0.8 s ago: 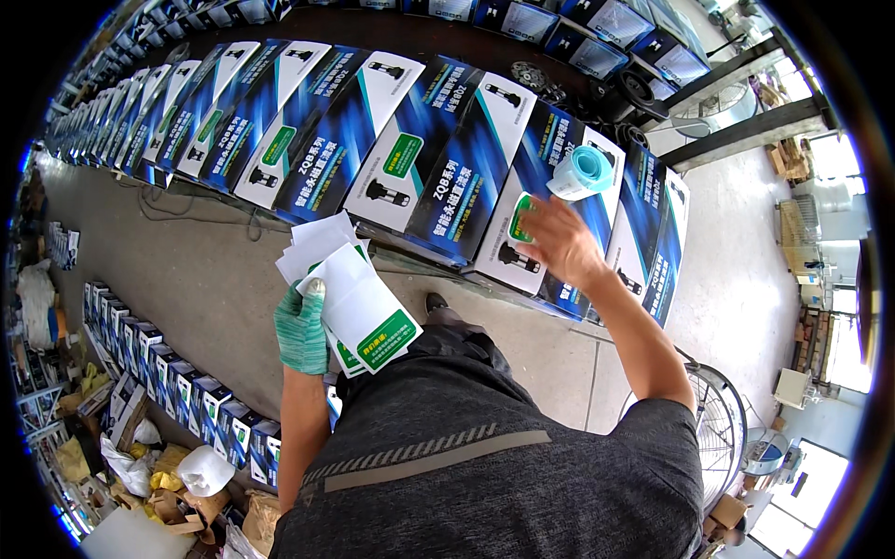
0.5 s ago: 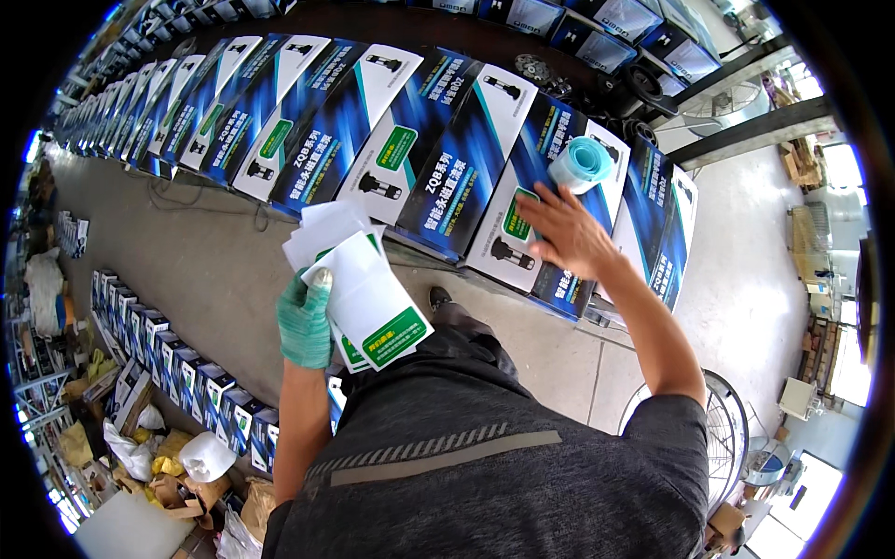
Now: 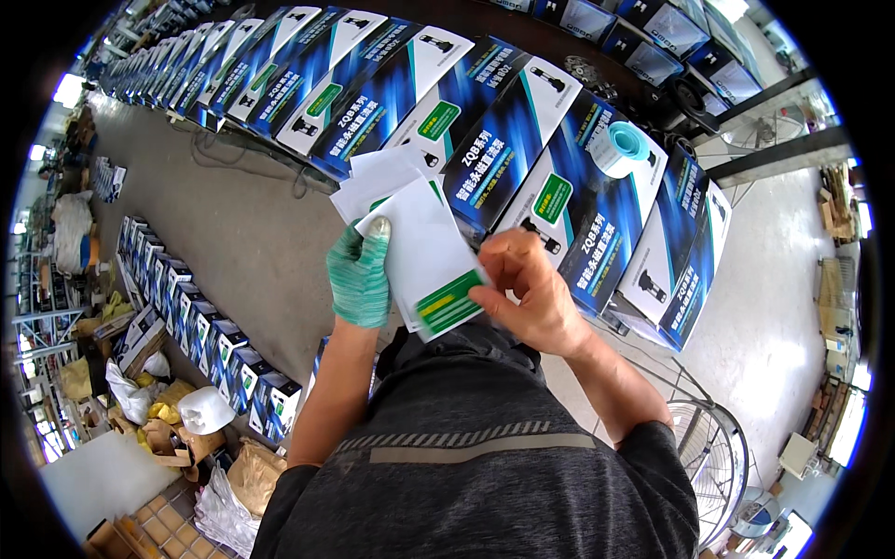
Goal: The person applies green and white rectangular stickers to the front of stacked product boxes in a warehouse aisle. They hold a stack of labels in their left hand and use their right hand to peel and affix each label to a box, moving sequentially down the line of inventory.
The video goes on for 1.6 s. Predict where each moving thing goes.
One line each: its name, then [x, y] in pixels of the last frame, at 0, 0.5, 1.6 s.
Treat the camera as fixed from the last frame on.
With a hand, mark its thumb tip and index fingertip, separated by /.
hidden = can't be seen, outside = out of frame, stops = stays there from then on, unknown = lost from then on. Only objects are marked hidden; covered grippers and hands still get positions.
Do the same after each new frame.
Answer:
stack of green and white label sheets: [417, 245] [421, 322] [491, 347]
left hand: [383, 221]/[389, 213] [405, 295]/[415, 282] [459, 318]/[455, 303]
right hand: [477, 298]/[488, 251] [469, 384]/[438, 357] [556, 394]/[552, 396]

